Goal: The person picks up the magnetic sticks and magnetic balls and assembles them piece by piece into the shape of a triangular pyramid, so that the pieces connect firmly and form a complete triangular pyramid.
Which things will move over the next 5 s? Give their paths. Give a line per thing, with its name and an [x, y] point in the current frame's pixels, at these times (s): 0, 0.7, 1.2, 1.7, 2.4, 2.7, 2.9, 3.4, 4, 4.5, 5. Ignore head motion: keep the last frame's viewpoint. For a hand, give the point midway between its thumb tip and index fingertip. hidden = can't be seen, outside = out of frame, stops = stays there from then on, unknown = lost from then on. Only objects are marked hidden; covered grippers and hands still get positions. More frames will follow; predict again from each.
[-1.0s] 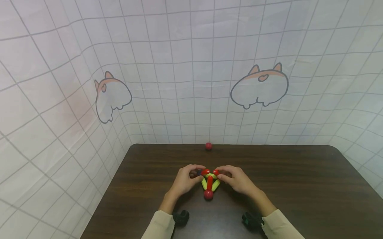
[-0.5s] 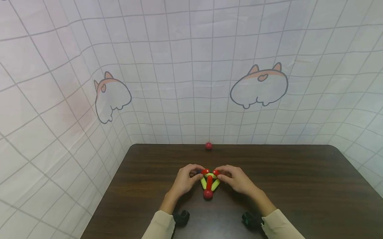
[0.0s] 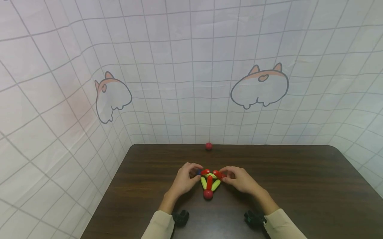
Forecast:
magnetic stick-and-ball pyramid frame: [209, 181] [209, 178] [206, 175] [205, 175] [203, 175] [201, 176] [201, 175] [201, 176] [201, 175] [202, 176] [204, 175]
red magnetic ball: [208, 146] [208, 146] [208, 146] [208, 146] [208, 146] [208, 146] [208, 146] [208, 147] [213, 150] [221, 157] [227, 158]
right hand: [219, 174] [220, 173] [218, 174] [223, 165] [217, 149] [213, 146] [210, 145] [206, 145] [210, 150] [217, 157] [222, 157]

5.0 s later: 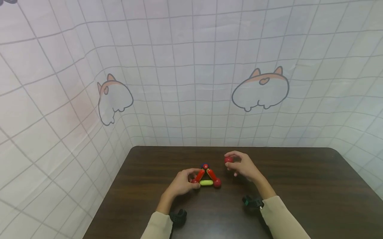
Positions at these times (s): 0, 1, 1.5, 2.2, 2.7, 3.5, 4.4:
red magnetic ball: [229, 160] [218, 162] [212, 166] [211, 165] [210, 167] [213, 164] [213, 163]
right hand: [223, 159] [213, 162] [209, 165] [208, 165] [208, 165] [220, 176] [222, 175]

